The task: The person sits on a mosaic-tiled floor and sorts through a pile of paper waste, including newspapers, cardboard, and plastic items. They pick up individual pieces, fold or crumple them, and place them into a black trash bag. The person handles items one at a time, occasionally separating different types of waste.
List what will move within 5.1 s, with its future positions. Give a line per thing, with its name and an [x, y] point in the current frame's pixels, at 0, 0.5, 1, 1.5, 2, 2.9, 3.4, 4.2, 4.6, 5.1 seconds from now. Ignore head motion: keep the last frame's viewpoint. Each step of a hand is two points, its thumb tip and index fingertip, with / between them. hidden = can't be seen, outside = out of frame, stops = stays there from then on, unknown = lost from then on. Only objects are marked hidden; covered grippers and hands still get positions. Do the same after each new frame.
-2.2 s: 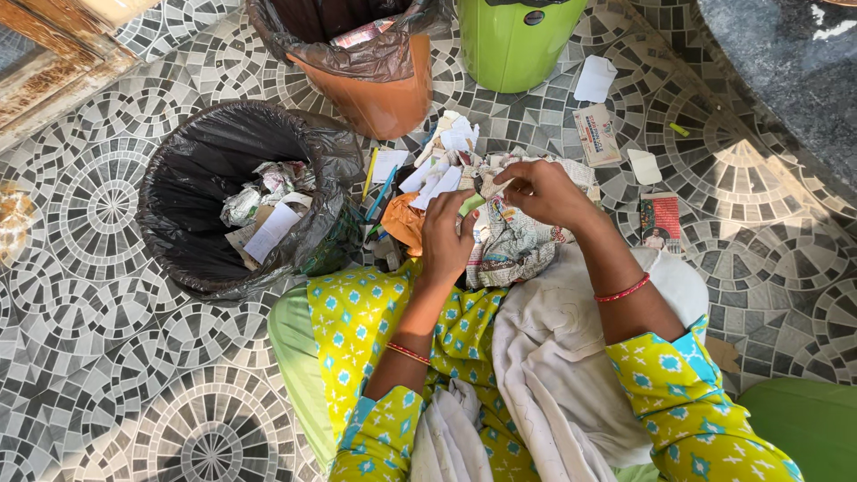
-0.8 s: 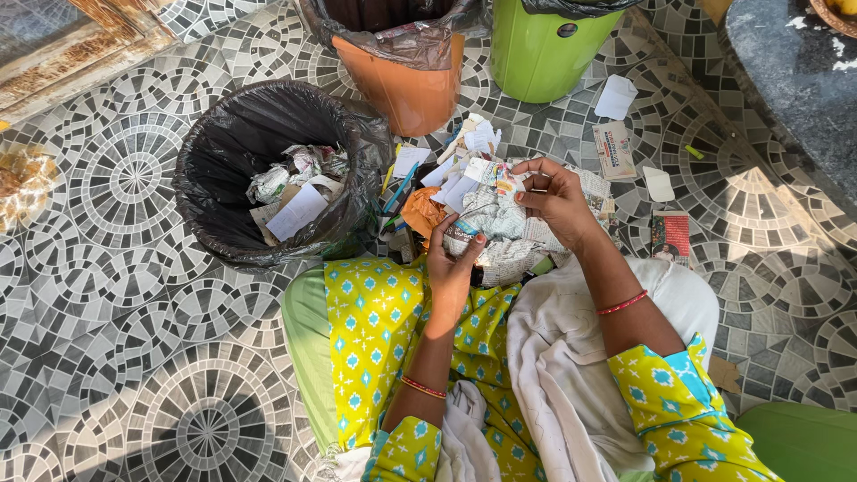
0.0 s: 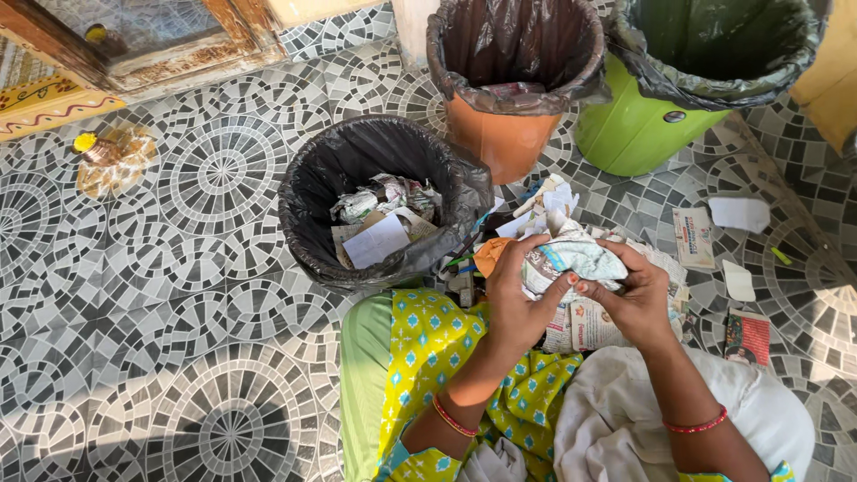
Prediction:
crumpled newspaper wad: [573, 262] [495, 209] [346, 202] [352, 206] [383, 207] stops
beige newspaper strip: hidden hidden hidden hidden hidden [603, 279] [600, 283] [594, 283] [591, 274] [581, 265]
left hand: [574, 274]/[546, 237] [333, 208]/[332, 186] [286, 227]/[277, 205] [286, 238]/[285, 214] [274, 226]/[291, 194] [576, 287]/[588, 263] [576, 294]/[586, 265] [581, 283]/[584, 269] [570, 262]/[564, 257] [549, 250]/[546, 246]
right hand: [577, 286]/[588, 245] [500, 229]/[513, 182] [359, 210]/[351, 164] [396, 235]/[363, 240] [409, 191]/[375, 186] [639, 287]/[642, 266] [625, 297]/[622, 263] [626, 288]/[624, 277] [626, 265]/[627, 254] [618, 253]/[621, 245]

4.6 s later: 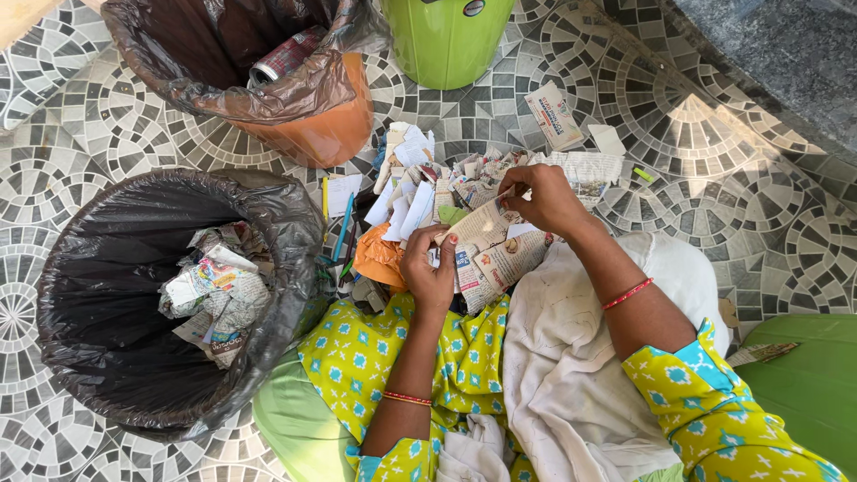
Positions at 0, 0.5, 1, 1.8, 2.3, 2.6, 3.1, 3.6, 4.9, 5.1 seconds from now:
beige newspaper strip: [479, 228] [468, 225] [461, 229] [464, 248] [348, 234] [240, 271] [215, 300] stops
newspaper piece with red headline: [503, 264] [503, 264] [503, 264] [503, 264] [503, 264] [503, 264] [503, 264] [503, 264] [520, 244] [520, 244]
left hand: [453, 235]/[445, 231] [427, 234]/[423, 228] [440, 255]/[428, 220] [427, 262]/[420, 249] [195, 358]/[137, 334] [100, 407]/[92, 365] [98, 415]/[97, 370] [211, 386]/[144, 336] [502, 246]/[489, 218] [501, 246]/[488, 218]
right hand: [507, 206]/[502, 194] [493, 200]/[492, 192] [495, 205]/[489, 207] [475, 230]/[471, 213] [332, 226]/[330, 204] [185, 271]/[169, 261] [190, 291]/[143, 280] [349, 220]/[329, 209] [543, 222]/[543, 208] [544, 219]/[541, 212]

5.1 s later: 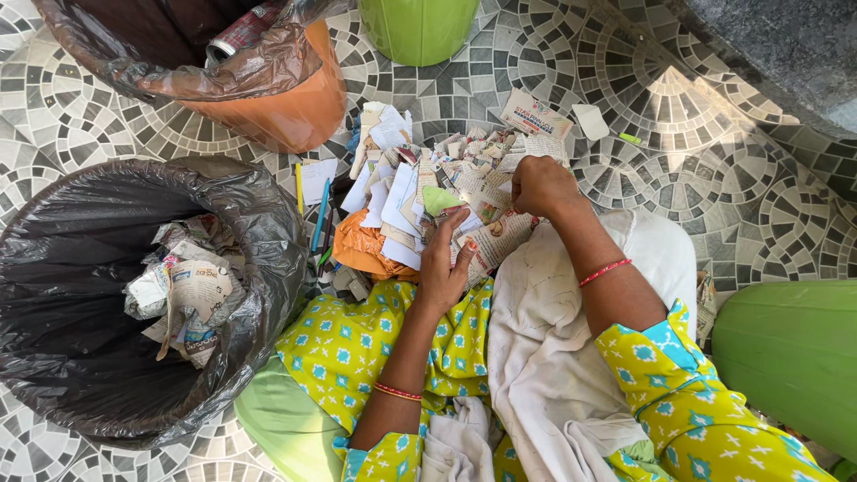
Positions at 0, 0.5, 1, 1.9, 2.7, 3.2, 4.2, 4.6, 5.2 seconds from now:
newspaper piece with red headline: [498, 236] [488, 233] [476, 234] [467, 222] [457, 233] [378, 241] [170, 307] [180, 297] [180, 297]
left hand: [477, 240]/[463, 210] [469, 238]/[455, 216] [457, 237]/[450, 231] [440, 233]/[446, 221] [418, 235]/[418, 230] [293, 286]/[280, 266] [45, 445]/[24, 410] [23, 453]/[7, 408] outside
right hand: [523, 208]/[519, 201] [486, 205]/[486, 196] [498, 230]/[494, 212] [458, 212]/[464, 205] [461, 216]/[455, 200] [379, 222]/[368, 201] [158, 326]/[105, 324] [162, 364]/[111, 379] [269, 442]/[233, 430]

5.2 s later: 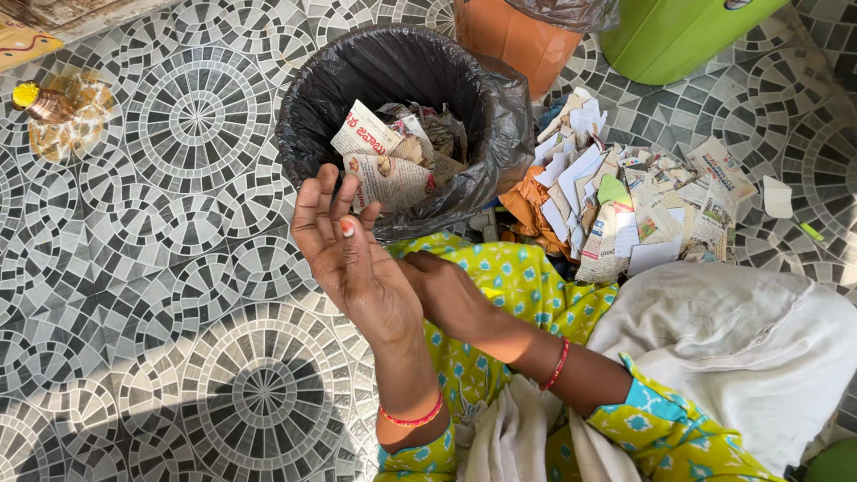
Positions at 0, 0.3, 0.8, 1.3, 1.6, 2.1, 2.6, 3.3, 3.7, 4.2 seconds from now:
newspaper strip with orange picture: hidden hidden hidden [655, 193] [647, 188] [646, 187] [638, 192] [643, 178] [669, 176] [685, 136]
left hand: [347, 220]/[310, 182] [486, 221]/[477, 188] [647, 216]/[656, 198] [628, 233]/[642, 204] [626, 231]/[632, 202] [632, 227]/[639, 201] [646, 206]/[633, 176] [629, 191]/[612, 159] [654, 191]/[629, 147] [630, 153]/[632, 112]
right hand: [411, 297]/[392, 273] [414, 314]/[400, 278] [639, 214]/[635, 202] [658, 215]/[676, 180] [649, 215]/[673, 174] [674, 183]/[671, 175] [641, 186]/[645, 176] [664, 176]/[668, 162] [695, 174]/[703, 158] [711, 133]/[732, 129]

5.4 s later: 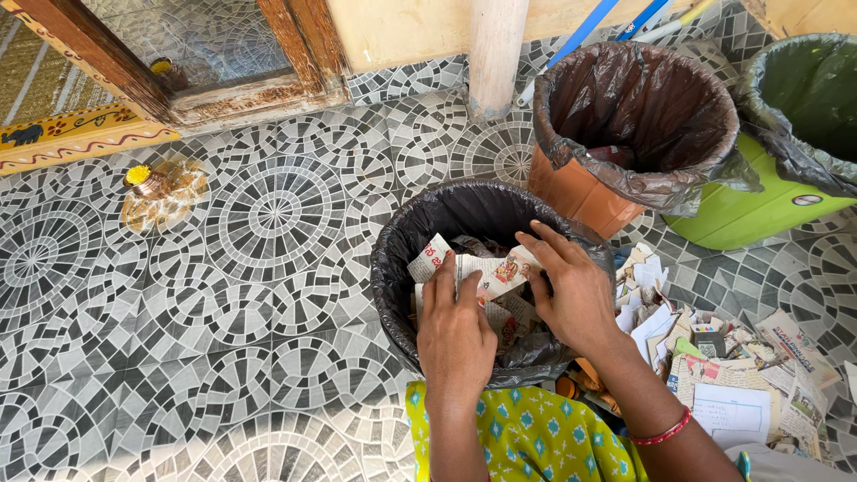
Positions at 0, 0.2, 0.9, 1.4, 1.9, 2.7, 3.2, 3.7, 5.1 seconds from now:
newspaper strip with orange picture: [495, 273] [495, 276] [505, 300] [515, 292] stops
white lined paper slip: [730, 414] [730, 414] [730, 414] [730, 414] [730, 414] [730, 414] [730, 414] [730, 414] [725, 364]
left hand: [474, 312]/[473, 277] [469, 314]/[474, 269] [472, 304]/[471, 269] [579, 296]/[572, 266] [715, 393]/[731, 356] [699, 400]/[716, 360] [700, 399]/[713, 358] [699, 398]/[712, 358] [715, 365]/[713, 342]
right hand: [534, 272]/[522, 232] [533, 278]/[514, 240] [552, 286]/[513, 251] [707, 310]/[687, 296] [754, 381]/[744, 359] [748, 383]/[741, 365] [722, 391]/[746, 361] [741, 376]/[729, 357] [778, 356]/[790, 343]

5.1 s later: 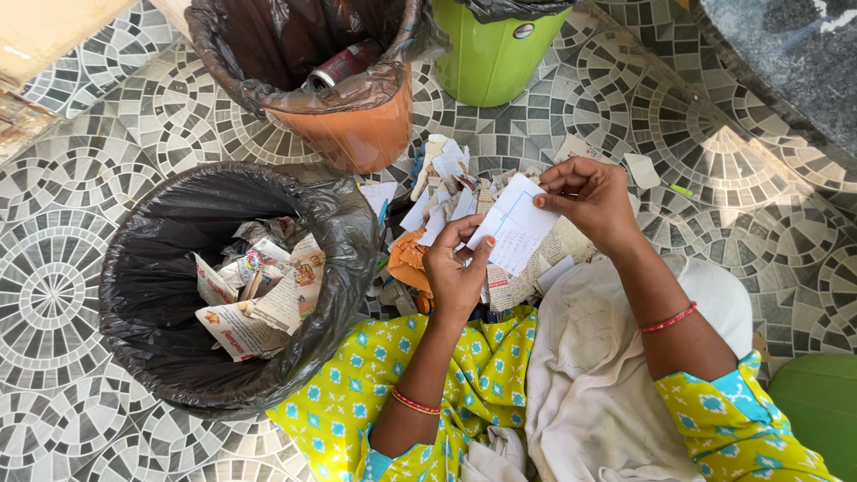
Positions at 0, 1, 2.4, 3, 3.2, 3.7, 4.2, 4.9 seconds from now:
white lined paper slip: [514, 224] [257, 260] [243, 230] stops
newspaper piece with pink and blue patches: [542, 261] [542, 261] [542, 261] [518, 240] [514, 242] [512, 241] [512, 219] [512, 210]
left hand: [492, 239]/[482, 218] [144, 334]/[105, 319] [436, 278]/[426, 247] [494, 250]/[497, 231] [491, 247]/[493, 224] [490, 247]/[490, 221] [498, 238]/[465, 198] [486, 229]/[476, 210]
right hand: [539, 200]/[543, 183] [246, 247]/[237, 235] [489, 220]/[482, 198] [545, 232]/[543, 213] [526, 229]/[531, 200] [519, 220]/[520, 192] [524, 205]/[519, 181] [529, 193]/[533, 167]

